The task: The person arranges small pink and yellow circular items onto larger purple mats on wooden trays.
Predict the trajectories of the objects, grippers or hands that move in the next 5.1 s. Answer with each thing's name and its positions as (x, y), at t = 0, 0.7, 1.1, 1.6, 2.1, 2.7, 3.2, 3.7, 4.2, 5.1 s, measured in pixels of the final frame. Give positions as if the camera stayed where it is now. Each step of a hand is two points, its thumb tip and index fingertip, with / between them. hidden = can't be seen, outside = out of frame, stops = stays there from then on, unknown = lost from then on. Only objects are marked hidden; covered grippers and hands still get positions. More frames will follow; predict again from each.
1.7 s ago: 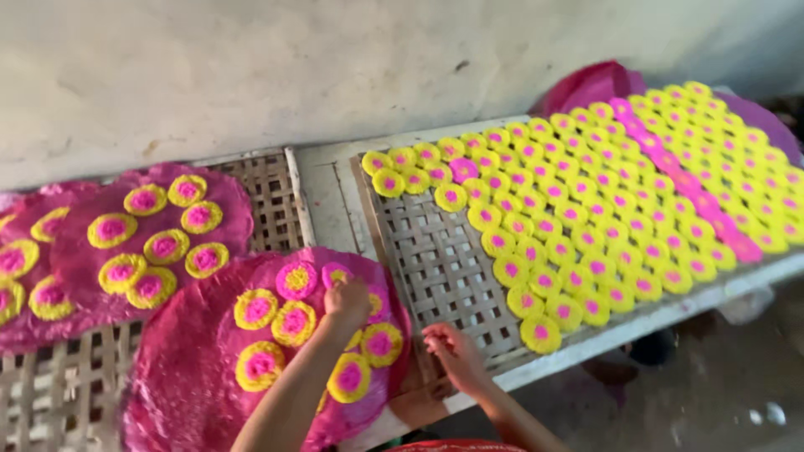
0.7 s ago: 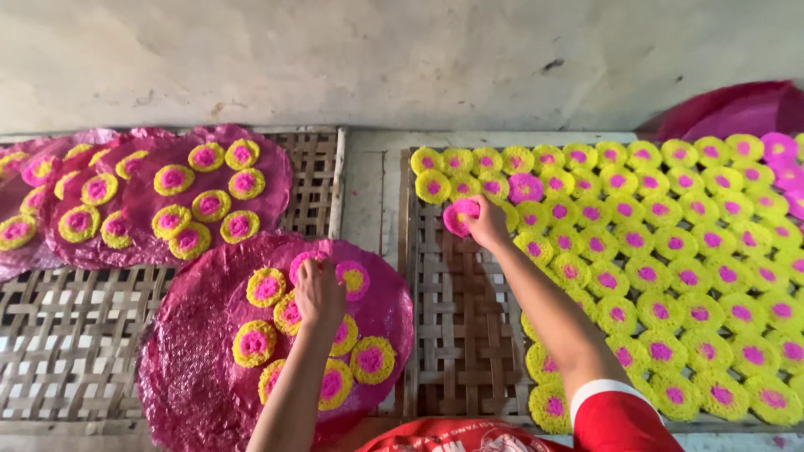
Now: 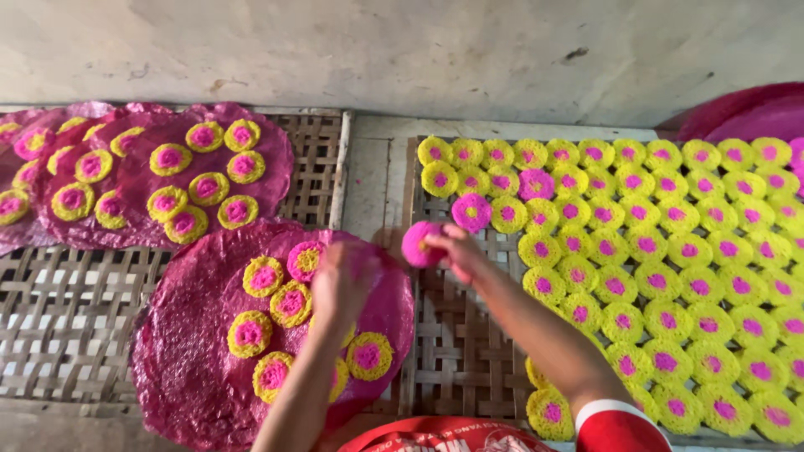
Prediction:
pink disc with yellow center: (423, 244) (436, 217) (430, 211) stops
pink disc with yellow center: (306, 260) (321, 261) (442, 249) (487, 245) (502, 253) stops
yellow disc with pink center: (264, 276) (264, 276) (258, 274) (255, 278) (398, 266) (455, 245) (472, 248) stops
yellow disc with pink center: (344, 333) (344, 333) (344, 333) (344, 333) (344, 333) (344, 333) (329, 322) (411, 249) (442, 254) (442, 254)
yellow disc with pink center: (291, 304) (291, 304) (291, 304) (291, 304) (291, 304) (291, 304) (291, 304) (280, 304) (288, 302) (501, 297)
left hand: (373, 263)/(357, 251) (318, 253)/(297, 236) (291, 267)/(280, 263) (243, 285)/(239, 287) (387, 276)/(378, 260) (307, 315)/(292, 299) (338, 316)/(323, 307) (285, 305)/(267, 286) (294, 295)/(290, 295) (368, 356)/(358, 339)
right hand: (428, 239)/(425, 236) (426, 217)/(428, 205) (446, 241)/(453, 227) (495, 237)/(499, 223) (414, 257)/(411, 250) (456, 241)/(462, 221) (388, 312)/(386, 304) (418, 243)/(419, 229) (398, 271)/(398, 258) (503, 284)/(512, 260)

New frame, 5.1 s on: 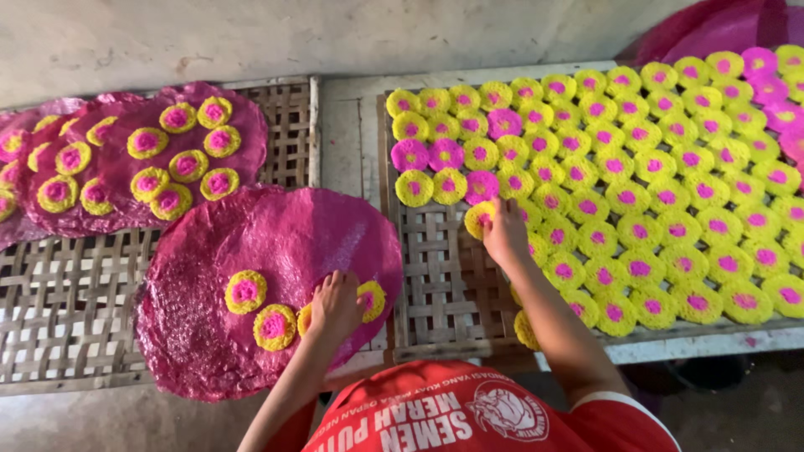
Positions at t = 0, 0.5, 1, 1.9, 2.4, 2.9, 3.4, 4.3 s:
yellow disc with pink center: (368, 301) (443, 283) (488, 251) (499, 250) stops
yellow disc with pink center: (312, 321) (312, 321) (328, 321) (496, 291) (477, 297) stops
yellow disc with pink center: (245, 291) (245, 291) (245, 291) (247, 289) (335, 277) (520, 301) (503, 326) (503, 326)
yellow disc with pink center: (274, 326) (274, 326) (274, 326) (274, 326) (274, 326) (274, 326) (312, 319) (446, 218)
left hand: (361, 296)/(351, 282) (396, 307)/(380, 290) (326, 322)/(312, 299) (241, 300)/(226, 283) (339, 291)/(332, 283) (301, 323)/(290, 297) (311, 320)/(300, 308) (246, 342)/(212, 331)
right hand: (489, 219)/(496, 194) (452, 278)/(449, 258) (493, 246)/(497, 228) (496, 286)/(501, 264) (410, 299)/(401, 288) (518, 300)/(525, 300) (466, 305)/(475, 289) (451, 217)/(454, 187)

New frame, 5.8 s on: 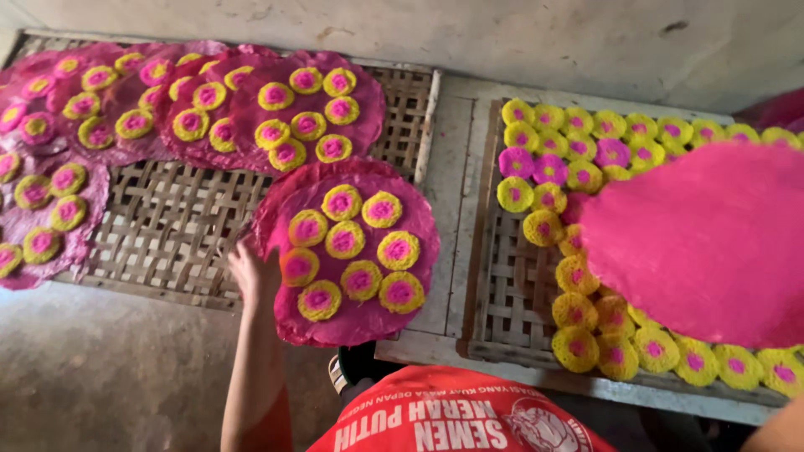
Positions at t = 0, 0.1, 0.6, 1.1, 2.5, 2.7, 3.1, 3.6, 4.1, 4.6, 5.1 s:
yellow disc with pink center: (382, 210) (382, 210) (371, 200) (433, 220) (515, 205) stops
yellow disc with pink center: (398, 250) (398, 250) (398, 250) (398, 250) (525, 249) (531, 246) (546, 240) stops
yellow disc with pink center: (401, 293) (401, 293) (401, 293) (401, 293) (392, 286) (389, 289) (436, 289) (482, 250) (514, 241) stops
yellow disc with pink center: (344, 240) (344, 240) (344, 240) (344, 240) (344, 240) (344, 240) (344, 240) (331, 235) (340, 241) (489, 281) (542, 281)
round purple plastic mat: hidden hidden (701, 267) (695, 250) stops
left hand: (277, 246)/(262, 236) (304, 238)/(290, 222) (359, 204)/(345, 186) (425, 235)/(415, 204) (381, 292)/(377, 260) (375, 289)/(370, 270) (429, 303)/(420, 286) (330, 243)/(317, 224) (344, 246)/(332, 223) (387, 281)/(372, 252) (358, 283)/(353, 268)

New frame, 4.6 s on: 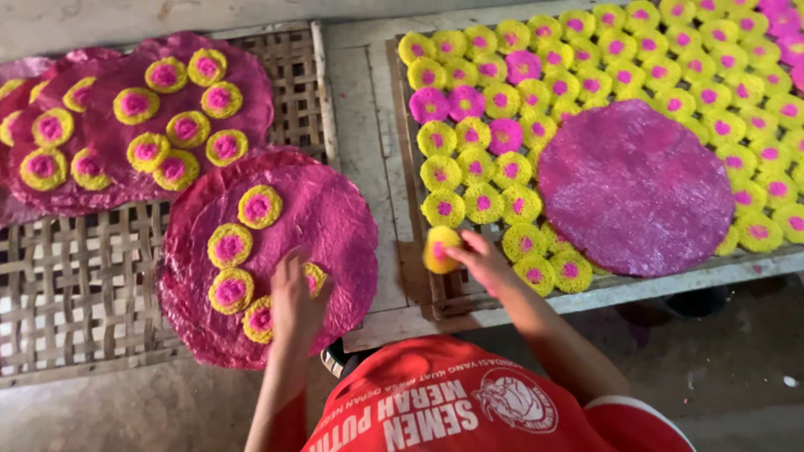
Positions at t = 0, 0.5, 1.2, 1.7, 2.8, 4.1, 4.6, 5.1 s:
yellow disc with pink center: (441, 249) (492, 236) (504, 229) stops
yellow disc with pink center: (310, 280) (315, 282) (456, 241) (457, 239) (472, 235) stops
yellow disc with pink center: (259, 206) (259, 206) (275, 193) (291, 205) (518, 256) (517, 267) stops
yellow disc with pink center: (230, 245) (230, 245) (230, 245) (230, 245) (290, 222) (468, 267) (474, 275) (474, 275)
yellow disc with pink center: (231, 290) (231, 290) (231, 290) (231, 290) (231, 290) (231, 290) (300, 256) (235, 255)
yellow disc with pink center: (261, 320) (261, 320) (261, 320) (261, 320) (261, 320) (261, 320) (305, 301) (252, 292)
round purple plastic mat: (634, 188) (634, 188) (634, 188) (634, 188) (634, 188) (634, 188) (695, 193) (663, 211)
round purple plastic mat: (284, 261) (284, 261) (284, 261) (284, 261) (284, 261) (284, 261) (356, 270) (300, 264)
left hand: (334, 278)/(309, 251) (307, 284)/(297, 271) (290, 203)/(260, 189) (285, 200)/(270, 190) (284, 232)/(257, 225) (361, 271)/(346, 242) (280, 251)/(250, 236) (214, 228)/(207, 232)
right hand: (447, 247)/(448, 234) (497, 234)/(505, 213) (459, 239)/(464, 226) (455, 235)/(458, 215) (520, 255)/(531, 234) (478, 267)/(481, 246) (572, 211)/(582, 203) (629, 164)/(632, 170)

